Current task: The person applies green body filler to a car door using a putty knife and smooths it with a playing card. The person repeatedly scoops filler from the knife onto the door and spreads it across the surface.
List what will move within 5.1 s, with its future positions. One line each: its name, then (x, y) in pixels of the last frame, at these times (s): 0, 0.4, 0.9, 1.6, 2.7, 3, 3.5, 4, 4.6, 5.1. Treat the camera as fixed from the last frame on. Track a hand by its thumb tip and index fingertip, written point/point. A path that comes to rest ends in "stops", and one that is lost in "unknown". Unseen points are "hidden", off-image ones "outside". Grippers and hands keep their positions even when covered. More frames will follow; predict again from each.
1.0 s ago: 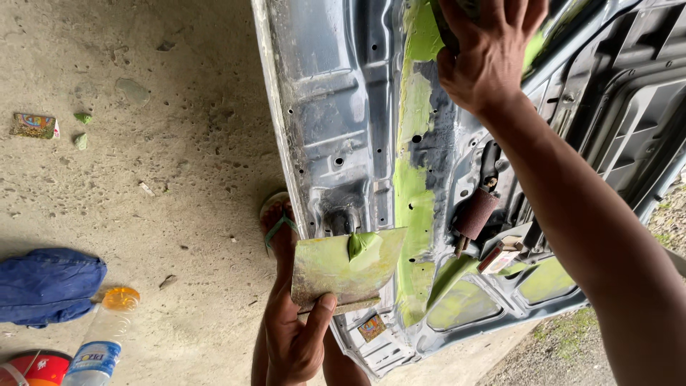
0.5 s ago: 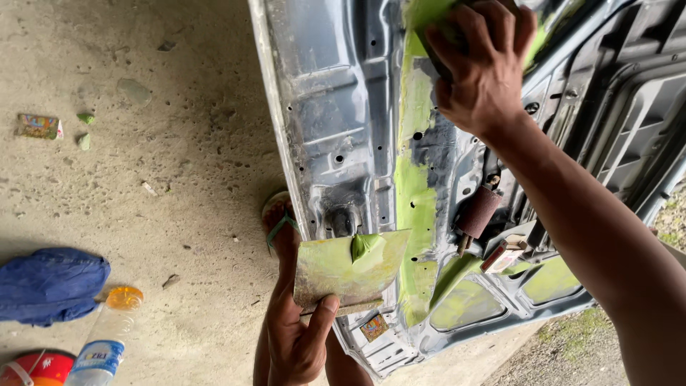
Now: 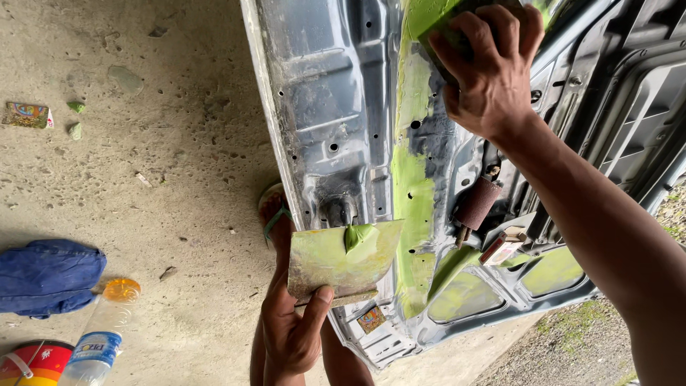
green-stained metal putty blade: (341, 259) (337, 262) (326, 257) (317, 252) (319, 261) (317, 259) (319, 260) (322, 256) (321, 258) (336, 265)
dark rectangular filler spreader: (466, 32) (471, 62) (418, 234) (434, 49) (428, 78) (457, 75) (471, 70) (459, 75) (466, 89) (396, 228)
left hand: (324, 295)/(295, 231) (320, 298)/(288, 240) (317, 300)/(308, 271) (309, 296)/(289, 261) (307, 297)/(266, 245) (305, 298)/(267, 247) (308, 299)/(270, 250) (310, 295)/(270, 244) (309, 296)/(270, 246) (331, 305)/(331, 288)
right hand: (449, 74)/(436, 40) (457, 108)/(433, 78) (417, 265)/(386, 252) (453, 66)/(408, 72) (439, 108)/(406, 111) (463, 107)/(427, 111) (478, 97)/(443, 100) (461, 102)/(430, 106) (475, 128)/(437, 121) (390, 261)/(363, 258)

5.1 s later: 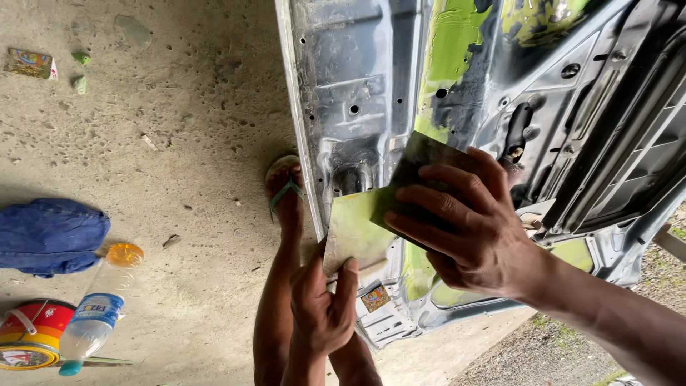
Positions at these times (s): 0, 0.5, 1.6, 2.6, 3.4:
green-stained metal putty blade: (359, 228) (355, 218) (350, 216) (355, 226) (371, 234)
dark rectangular filler spreader: (429, 191) (469, 54) (508, 49) (500, 45) (510, 62)
left hand: (352, 268)/(352, 252) (342, 260)/(337, 233) (337, 252)/(307, 202) (340, 264)/(333, 227) (355, 272)/(341, 224)
right hand: (419, 226)/(392, 220) (471, 97)/(432, 92) (513, 75)/(473, 80) (500, 75)/(463, 69) (502, 98)/(469, 86)

